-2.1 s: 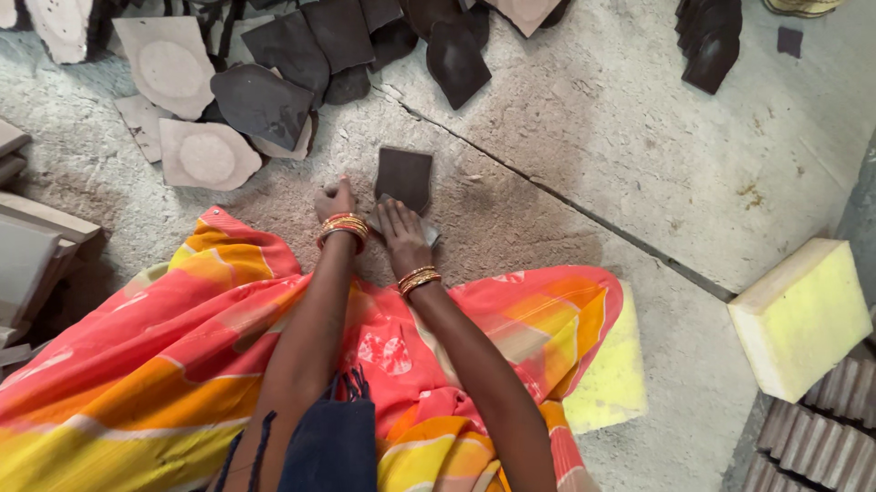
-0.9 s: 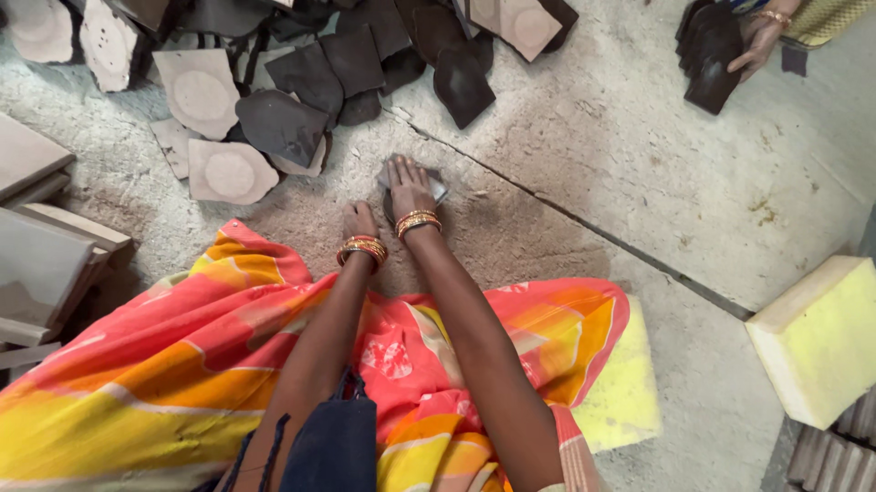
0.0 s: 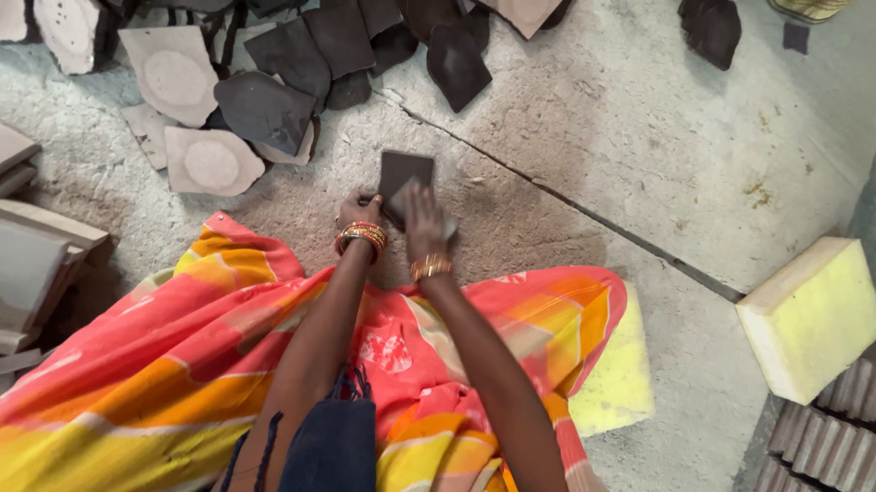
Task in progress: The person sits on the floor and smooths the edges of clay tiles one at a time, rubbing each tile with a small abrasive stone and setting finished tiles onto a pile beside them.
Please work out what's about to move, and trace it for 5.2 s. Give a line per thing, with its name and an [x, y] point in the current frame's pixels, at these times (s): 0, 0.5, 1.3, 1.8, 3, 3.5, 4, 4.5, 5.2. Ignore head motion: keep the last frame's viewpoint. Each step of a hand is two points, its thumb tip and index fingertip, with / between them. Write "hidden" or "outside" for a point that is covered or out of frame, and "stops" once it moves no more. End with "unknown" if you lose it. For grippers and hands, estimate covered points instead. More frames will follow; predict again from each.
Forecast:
dark leaf-shaped clay tile: [404, 189] [404, 183] [421, 206] [427, 205] [426, 214] [438, 206] [376, 216] [395, 220] [406, 224]
small grey abrasive stone: [422, 209] [440, 180] [454, 191] [452, 194] [438, 201] [463, 187] [386, 210] [418, 207] [423, 200]
left hand: [380, 194]/[373, 194] [394, 179]/[381, 181] [425, 210]/[422, 197] [425, 212]/[435, 191] [443, 207]/[435, 208] [440, 205]/[447, 190] [383, 226]/[386, 212] [389, 233]/[403, 214] [402, 228]/[409, 218]
right hand: [421, 211]/[410, 173] [433, 182]/[428, 143] [453, 211]/[430, 177] [464, 196]/[456, 156] [457, 218]/[440, 181] [474, 211]/[462, 169] [412, 233]/[391, 188] [429, 228]/[414, 186] [414, 196]/[435, 193]

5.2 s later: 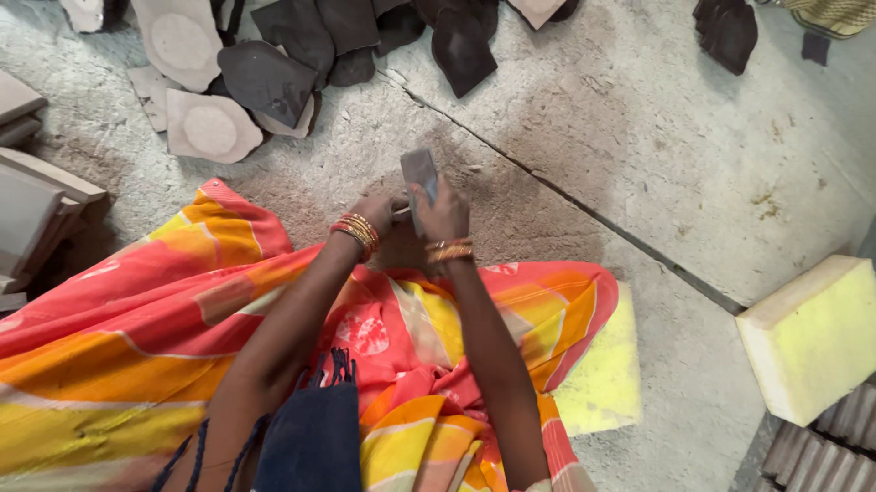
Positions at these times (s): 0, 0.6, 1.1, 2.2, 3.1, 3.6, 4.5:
dark leaf-shaped clay tile: [404, 210] [402, 206] [406, 201] [382, 204] [405, 200] [409, 198] [420, 192]
small grey abrasive stone: [422, 187] [426, 182] [443, 189] [414, 209] [420, 196] [428, 189] [446, 183]
left hand: [401, 215]/[409, 206] [396, 222]/[412, 206] [389, 217]/[407, 200] [360, 214]/[371, 201] [393, 193]/[390, 196] stops
right hand: [413, 182]/[435, 182] [416, 175]/[441, 165] [433, 175]/[452, 173] [404, 204]/[423, 198] [435, 213]/[432, 173] [440, 208]/[434, 167] [442, 205]/[440, 161]

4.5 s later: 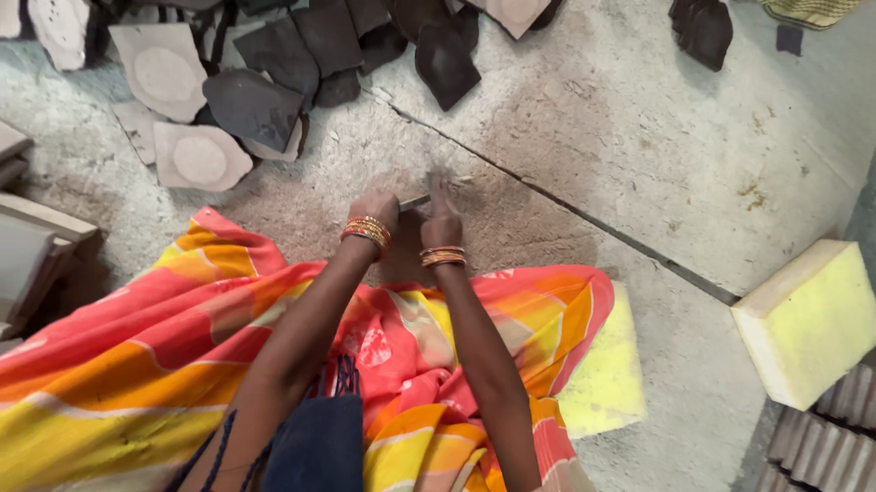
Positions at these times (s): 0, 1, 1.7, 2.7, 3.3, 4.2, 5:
dark leaf-shaped clay tile: [412, 204] [408, 209] [406, 200] [373, 209] [374, 211] [385, 209] [390, 202]
small grey abrasive stone: [438, 194] [441, 214] [433, 226] [401, 206] [394, 208] [409, 208] [425, 226]
right hand: [435, 216]/[430, 173] [437, 209]/[456, 205] [432, 229]/[447, 210] [404, 220]/[388, 188] [401, 225]/[384, 193] [402, 204]/[428, 192] [418, 226]/[440, 214]

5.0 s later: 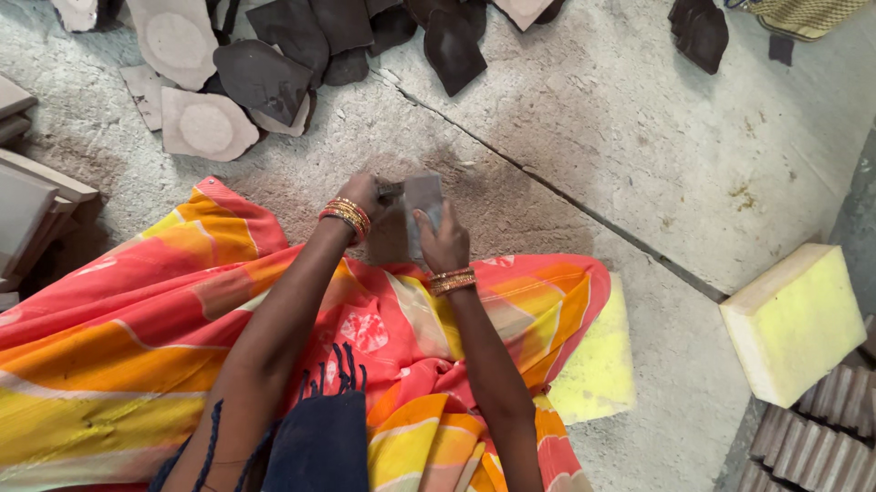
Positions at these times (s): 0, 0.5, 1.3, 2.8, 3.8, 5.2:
dark leaf-shaped clay tile: [390, 190] [385, 198] [390, 196] [391, 199] [375, 194] [365, 212]
small grey abrasive stone: [424, 213] [404, 193] [412, 159] [411, 195] [413, 184] [395, 193]
left hand: [389, 202]/[390, 195] [390, 207]/[386, 199] [390, 204]/[395, 195] [388, 212]/[398, 200] [378, 211]/[386, 186] [353, 238]/[360, 214]
right hand: [417, 213]/[439, 202] [402, 200]/[425, 178] [405, 159]/[429, 143] [410, 186]/[427, 173] [418, 207]/[411, 161] [407, 215]/[382, 176]

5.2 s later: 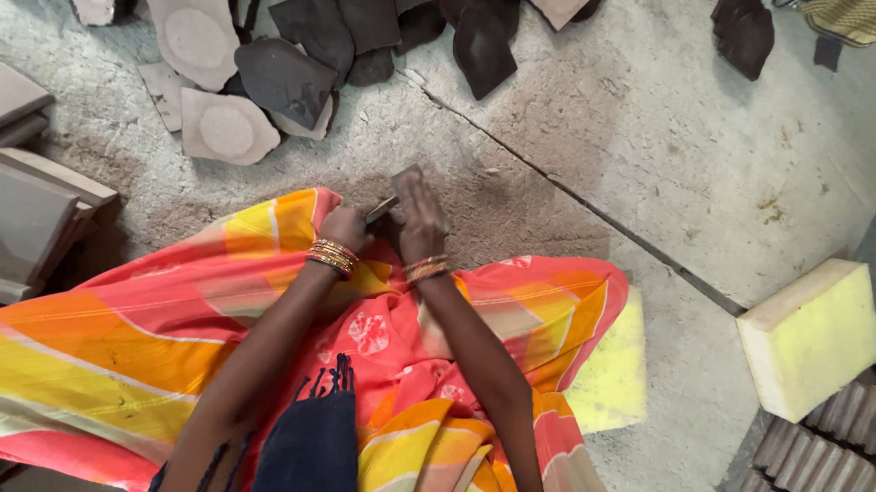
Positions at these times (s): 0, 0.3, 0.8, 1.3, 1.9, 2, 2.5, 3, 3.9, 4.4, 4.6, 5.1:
small grey abrasive stone: [413, 194] [386, 215] [440, 202] [423, 196] [414, 188] [404, 208] [397, 211] [407, 198] [400, 206] [400, 211] [417, 202] [420, 191]
left hand: [368, 235]/[375, 211] [371, 235]/[368, 222] [365, 222]/[373, 215] [375, 223]/[376, 221] [377, 221]/[379, 217] [381, 217]/[378, 216] [381, 214]/[380, 215] [378, 215]/[380, 213] [364, 214]/[369, 208] [376, 216]/[373, 214] stops
right hand: [424, 216]/[401, 176] [408, 239]/[390, 197] [435, 209]/[447, 191] [415, 193]/[441, 182] [409, 193]/[435, 173] [400, 210]/[426, 189] [396, 217]/[416, 201] [400, 203]/[425, 186] [413, 233]/[402, 191] [398, 219]/[389, 187] [404, 203]/[398, 168] [398, 204]/[412, 172]

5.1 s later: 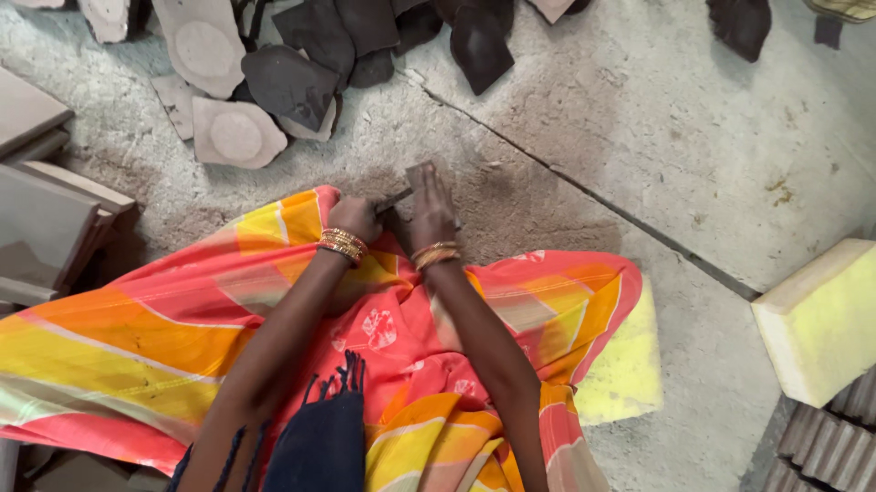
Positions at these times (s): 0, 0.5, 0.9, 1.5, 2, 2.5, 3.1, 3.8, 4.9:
dark leaf-shaped clay tile: [391, 201] [388, 209] [391, 207] [392, 210] [399, 190] [378, 207] [386, 184] [400, 173] [408, 173]
small grey abrasive stone: [424, 190] [398, 195] [388, 202] [415, 194] [440, 183] [405, 193] [441, 186] [411, 203] [425, 216]
left hand: [381, 217]/[382, 209] [400, 205]/[400, 194] [396, 211]/[397, 195] [401, 211]/[405, 197] [393, 200]/[394, 188] [374, 219]/[383, 201] [381, 163]/[382, 162] [384, 203]/[371, 167] [388, 207]/[380, 164]
right hand: [404, 204]/[416, 171] [419, 216]/[400, 178] [412, 228]/[390, 192] [426, 223]/[413, 177] [440, 206]/[440, 163] [418, 226]/[389, 177] [442, 195]/[446, 169] [410, 223]/[409, 184] [431, 239]/[420, 199]

